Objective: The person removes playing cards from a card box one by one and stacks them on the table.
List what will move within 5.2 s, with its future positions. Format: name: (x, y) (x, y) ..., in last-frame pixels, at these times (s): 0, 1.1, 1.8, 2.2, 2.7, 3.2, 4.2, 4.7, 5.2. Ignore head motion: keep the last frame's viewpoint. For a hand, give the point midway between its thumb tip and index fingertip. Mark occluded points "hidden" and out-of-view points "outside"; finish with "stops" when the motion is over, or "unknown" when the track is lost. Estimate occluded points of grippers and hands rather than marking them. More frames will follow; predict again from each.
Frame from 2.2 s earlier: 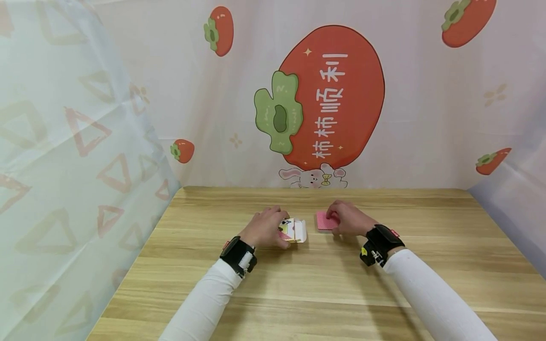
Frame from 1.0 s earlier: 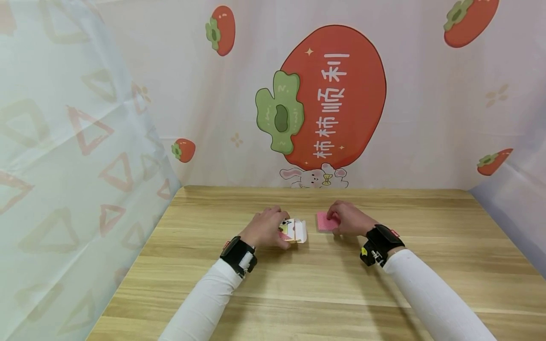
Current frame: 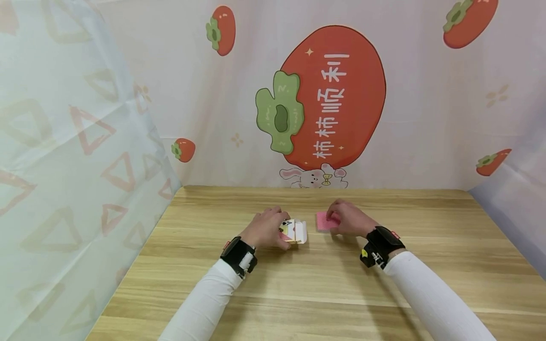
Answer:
white patterned playing card box: (291, 231) (297, 220) (298, 216) (296, 214) stops
left hand: (286, 234) (296, 224) (298, 220) (297, 218) (294, 218) (292, 218) stops
right hand: (324, 227) (301, 223) (306, 222) (310, 220) (316, 219) (319, 215) (301, 221) stops

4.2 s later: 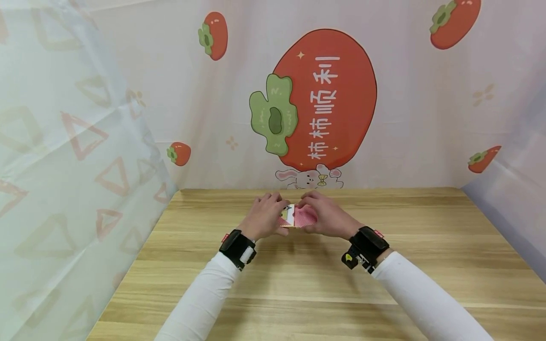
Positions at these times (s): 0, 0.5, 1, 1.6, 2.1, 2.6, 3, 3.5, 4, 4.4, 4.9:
pink-backed playing card: (305, 217) (306, 217) (307, 218) (307, 219) (306, 220) (307, 220) (307, 220) (308, 220) (309, 221) (313, 219) (321, 211)
right hand: (296, 221) (297, 221) (299, 222) (303, 228) (302, 229) (301, 229) (301, 229) (304, 229) (308, 229) (310, 227) (318, 218)

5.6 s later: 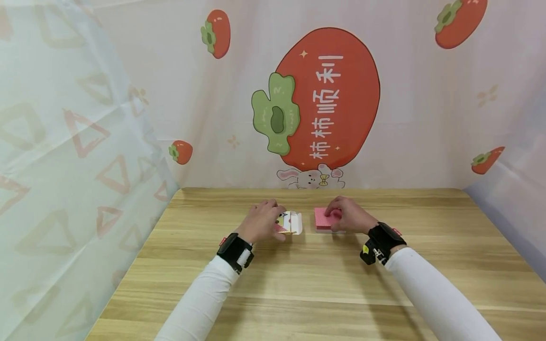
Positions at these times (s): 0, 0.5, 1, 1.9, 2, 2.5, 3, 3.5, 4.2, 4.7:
right hand: (324, 224) (324, 226) (323, 227) (323, 229) (323, 229) (323, 228) (305, 217) (298, 221) (297, 225) (300, 226)

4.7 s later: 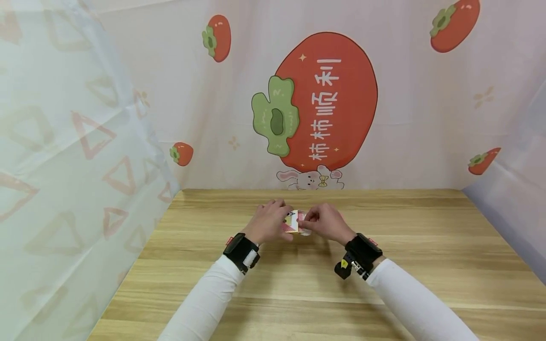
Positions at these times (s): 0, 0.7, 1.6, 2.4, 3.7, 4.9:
pink-backed playing card: (302, 219) (306, 222) (309, 222) (307, 223) (308, 225) (315, 222)
right hand: (299, 227) (306, 224) (305, 221) (300, 230) (303, 235) (313, 231)

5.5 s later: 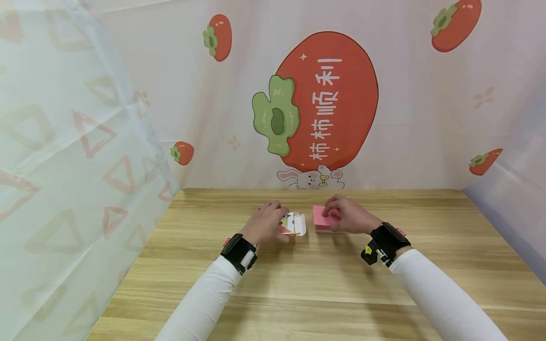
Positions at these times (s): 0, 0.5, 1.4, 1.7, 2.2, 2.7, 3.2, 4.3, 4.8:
right hand: (323, 224) (327, 226) (324, 227) (324, 227) (324, 228) (324, 228) (324, 228) (301, 223) (298, 229)

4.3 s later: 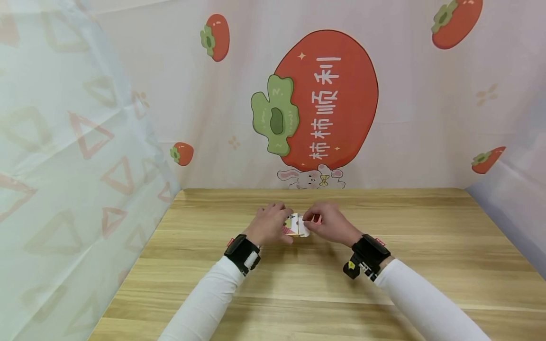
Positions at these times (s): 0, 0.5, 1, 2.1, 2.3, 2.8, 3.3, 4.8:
right hand: (301, 224) (298, 229) (300, 231) (309, 227) (310, 227) (311, 221) (301, 228) (304, 234)

